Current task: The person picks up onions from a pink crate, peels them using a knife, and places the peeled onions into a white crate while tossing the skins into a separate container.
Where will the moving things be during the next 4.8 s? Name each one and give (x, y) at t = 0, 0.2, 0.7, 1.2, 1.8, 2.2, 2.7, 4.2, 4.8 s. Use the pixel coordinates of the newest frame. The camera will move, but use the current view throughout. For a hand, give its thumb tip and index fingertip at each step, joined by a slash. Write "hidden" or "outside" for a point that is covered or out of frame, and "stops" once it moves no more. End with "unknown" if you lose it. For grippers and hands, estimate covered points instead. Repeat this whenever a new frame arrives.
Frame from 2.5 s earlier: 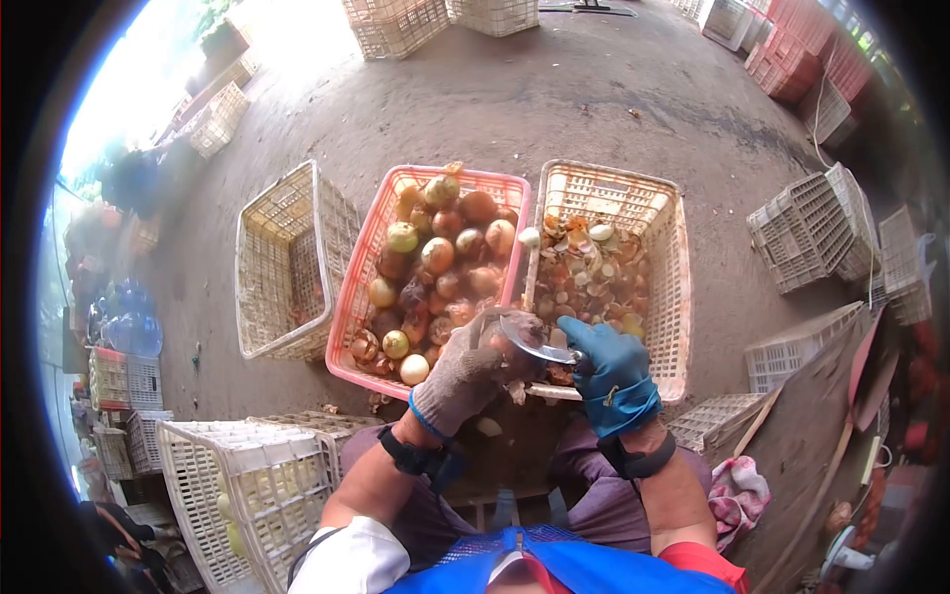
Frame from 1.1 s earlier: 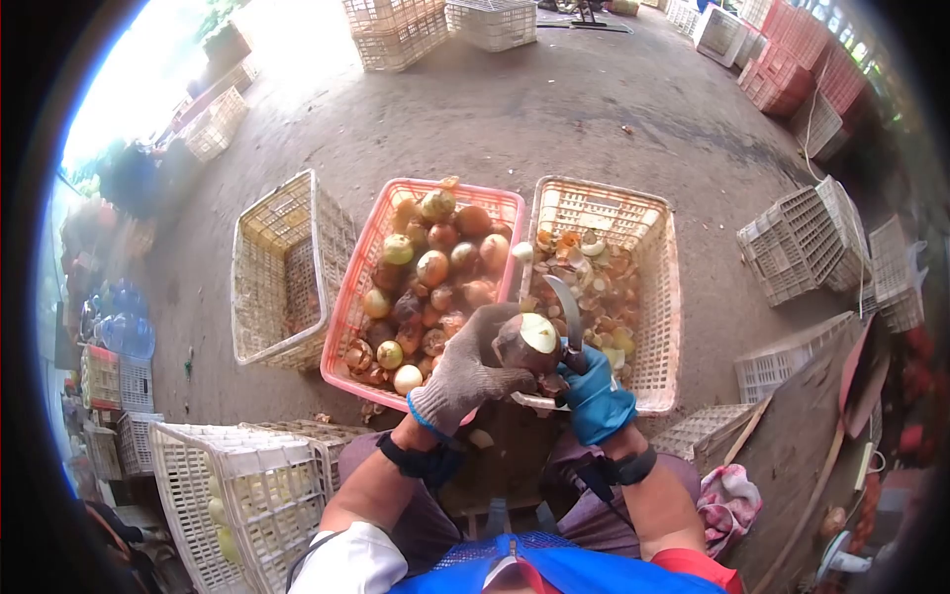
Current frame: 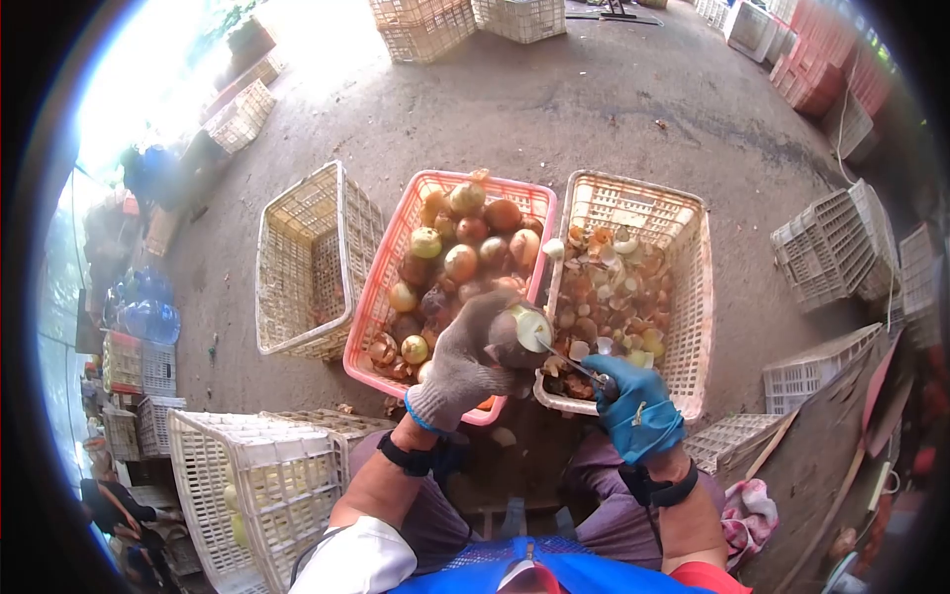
onion: (520, 337) (518, 342) (514, 352) (528, 354) (537, 348) (531, 351) (531, 354) (540, 339) (530, 332)
curved knife: (580, 370) (580, 368) (577, 371) (617, 343) (596, 369) (594, 368) (591, 367) (621, 347) (600, 369)
left hand: (538, 381)/(513, 297) (533, 382)/(514, 303) (516, 383)/(512, 320) (527, 387)/(529, 328) (550, 386)/(534, 309) (544, 386)/(530, 319) (540, 376)/(534, 330) (547, 364)/(540, 311) (529, 349)/(528, 298)
right hand: (606, 380)/(590, 361) (607, 376)/(594, 359) (605, 375)/(598, 361) (644, 356)/(639, 330) (622, 377)/(616, 362) (624, 373)/(620, 353) (625, 372)/(621, 340) (604, 356)/(600, 339) (604, 363)/(594, 354)

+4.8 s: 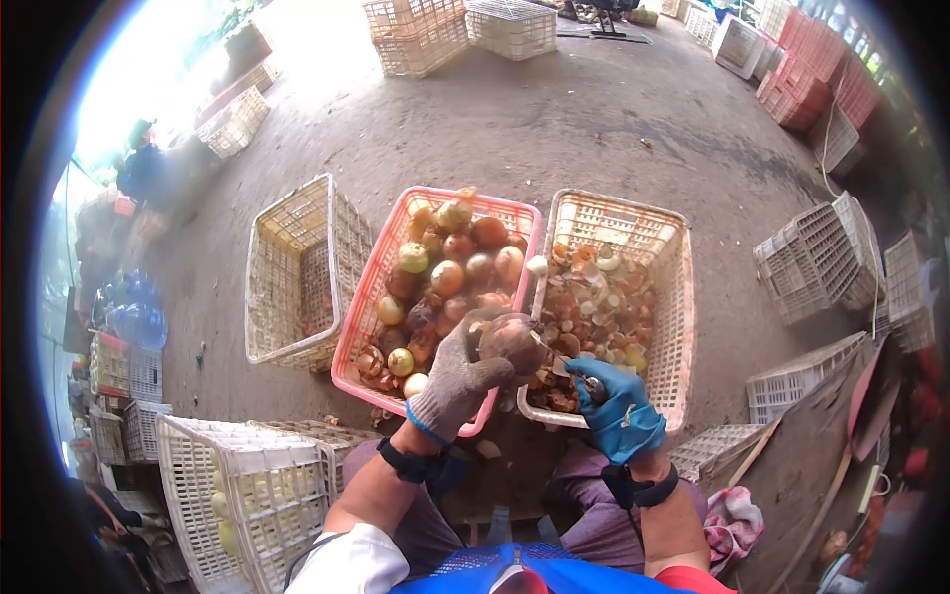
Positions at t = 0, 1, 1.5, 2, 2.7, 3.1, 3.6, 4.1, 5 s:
onion: (514, 345) (516, 365) (514, 356) (537, 397) (530, 364) (520, 369) (502, 344) (490, 338) (483, 333)
curved knife: (580, 380) (568, 372) (575, 376) (577, 379) (605, 356) (646, 329) (562, 371) (559, 364) (547, 363)
left hand: (512, 360)/(512, 312) (525, 392)/(526, 342) (504, 356)/(517, 332) (540, 410)/(547, 375) (528, 365)/(539, 353) (521, 391)/(525, 340) (530, 380)/(499, 310) (518, 375)/(486, 308) (499, 363)/(488, 307)
right hand: (584, 374)/(575, 366) (598, 379)/(593, 353) (564, 387)/(557, 374) (565, 386)/(564, 363) (568, 368)/(568, 347) (638, 336)/(645, 303) (561, 396)/(559, 382) (558, 388)/(557, 379) (572, 379)/(567, 348)

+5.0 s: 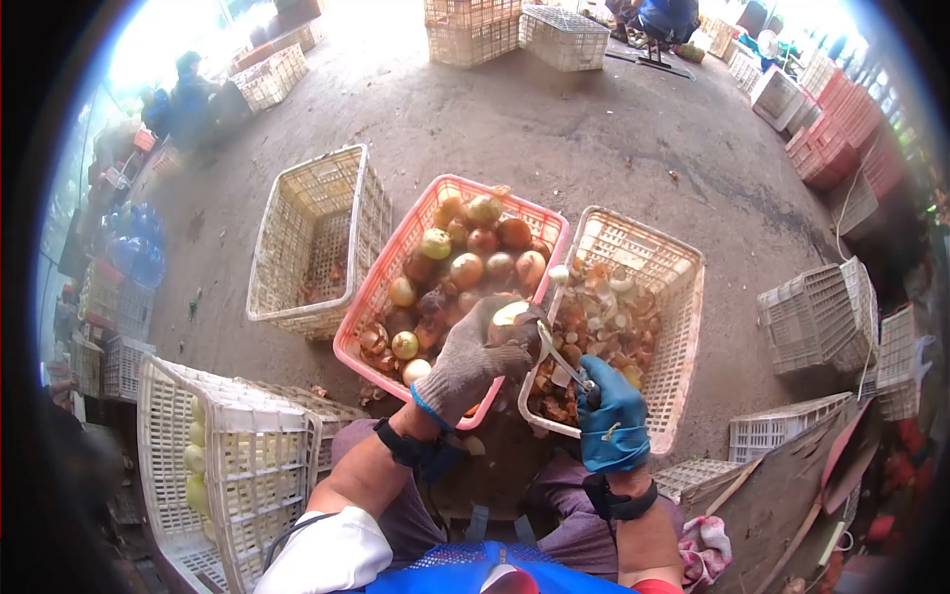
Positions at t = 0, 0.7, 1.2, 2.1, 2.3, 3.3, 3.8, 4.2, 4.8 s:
onion: (515, 328) (506, 323) (517, 327) (530, 357) (534, 363) (537, 350) (537, 353) (536, 348) (535, 340)
curved knife: (568, 368) (560, 359) (572, 369) (599, 343) (598, 341) (625, 328) (632, 331) (621, 339) (588, 339)
left hand: (527, 360)/(523, 304) (533, 360)/(508, 296) (542, 362)/(508, 297) (543, 381)/(544, 343) (544, 387)/(540, 348) (540, 372)/(526, 313) (533, 352)/(532, 322) (544, 357)/(520, 311) (545, 350)/(515, 308)
right hand: (590, 387)/(590, 357) (582, 371)/(586, 351) (573, 376)/(570, 363) (562, 366)/(567, 347) (569, 367)/(572, 355) (577, 357)/(579, 367) (574, 365)/(576, 363) (576, 363)/(579, 367) (557, 365)/(568, 356)

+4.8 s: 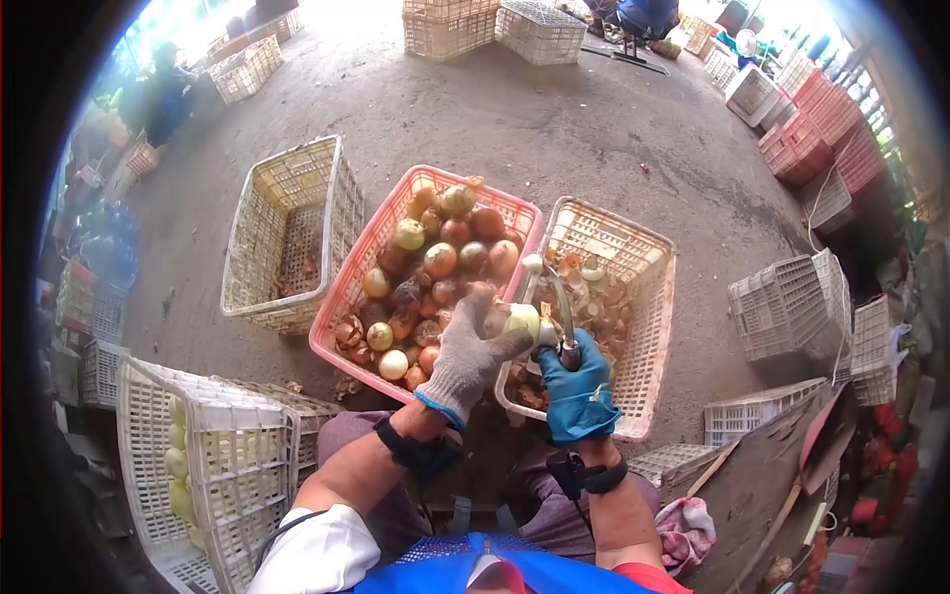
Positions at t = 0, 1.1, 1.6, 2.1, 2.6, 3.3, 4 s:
onion: (514, 325) (505, 327) (518, 327) (510, 327) (492, 307) stops
curved knife: (566, 324) (601, 325) (500, 348) (592, 326) (534, 348) (546, 343) (529, 345)
left hand: (524, 334)/(493, 294) (488, 304)/(517, 301) (469, 298)/(524, 310) (467, 293)/(514, 297) (461, 294)/(502, 286) (494, 305)/(502, 278) (479, 300)/(498, 282)
right hand: (536, 349)/(546, 340) (573, 340)/(589, 326) (516, 362)/(535, 324) (573, 338)/(582, 320) (544, 363)/(548, 338) (551, 353)/(554, 329) (557, 358)/(557, 323)

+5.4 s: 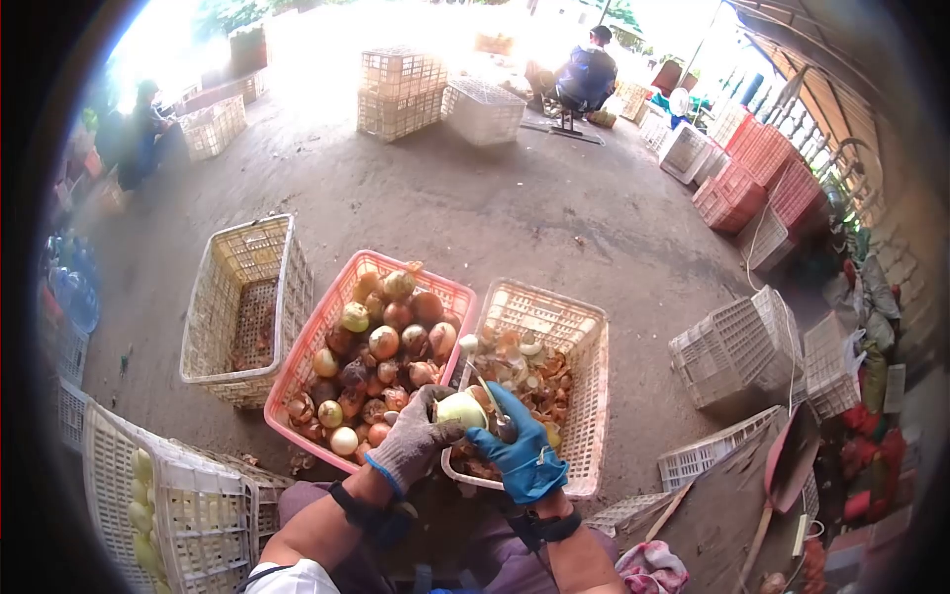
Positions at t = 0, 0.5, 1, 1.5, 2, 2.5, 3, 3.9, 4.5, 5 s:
onion: (460, 416) (465, 424) (459, 433) (464, 430) (433, 399) (427, 394) (425, 390) (443, 412) (452, 418) (453, 420)
curved knife: (493, 404) (524, 393) (545, 382) (563, 381) (459, 424) (468, 417) (470, 414) (484, 399) (530, 392) (499, 401)
left hand: (468, 426)/(456, 396) (467, 433)/(471, 401) (471, 426)/(464, 396) (445, 406)/(475, 392) (407, 375)/(439, 379) (422, 376)/(432, 371) (432, 377)/(419, 367) (448, 408)/(439, 383) (457, 412)/(454, 384) (472, 446)/(451, 371)
right hand: (474, 430)/(491, 385) (493, 419)/(491, 411) (501, 410)/(497, 402) (521, 400)/(518, 398) (475, 427)/(475, 408) (483, 425)/(486, 401) (484, 421)/(488, 402) (467, 418)/(475, 393) (509, 402)/(506, 392) (477, 424)/(482, 396)

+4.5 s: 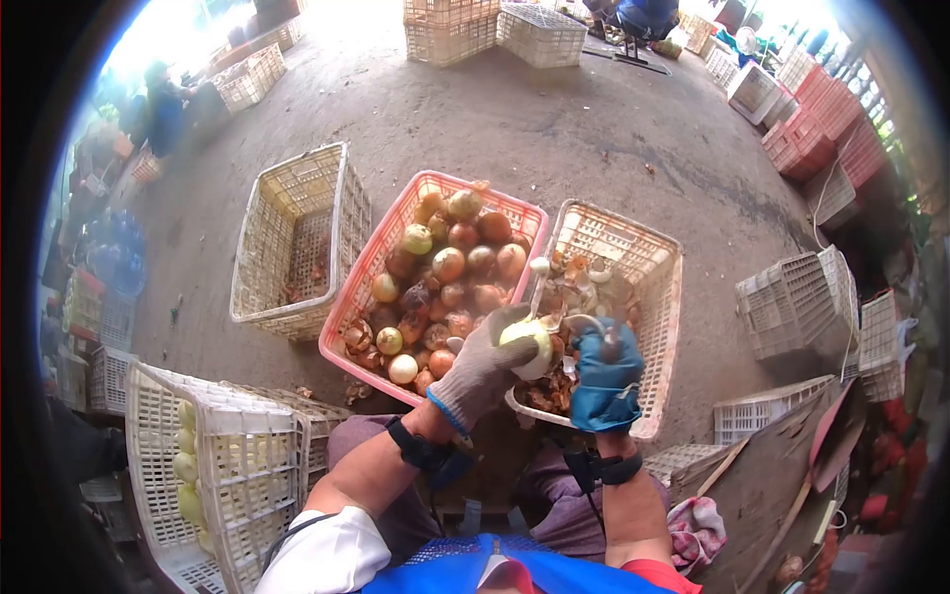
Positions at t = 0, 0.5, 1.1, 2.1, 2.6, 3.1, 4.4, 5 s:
onion: (525, 347) (527, 350) (526, 352) (485, 311) (488, 318) (484, 315) (497, 318) (528, 342)
curved knife: (612, 322) (579, 331) (584, 333) (521, 352) (524, 352) (517, 352) (555, 330) (557, 344)
left hand: (534, 341)/(528, 309) (546, 380)/(526, 295) (546, 369)/(524, 302) (458, 286)/(496, 295) (469, 286)/(500, 296) (457, 284)/(487, 291) (500, 303)/(485, 284) (540, 341)/(537, 317)
right hand: (589, 332)/(585, 321) (554, 355)/(560, 324) (576, 348)/(577, 349) (549, 369)/(540, 328) (558, 351)/(550, 319) (546, 362)/(534, 333) (526, 354)/(543, 318) (563, 349)/(565, 325)

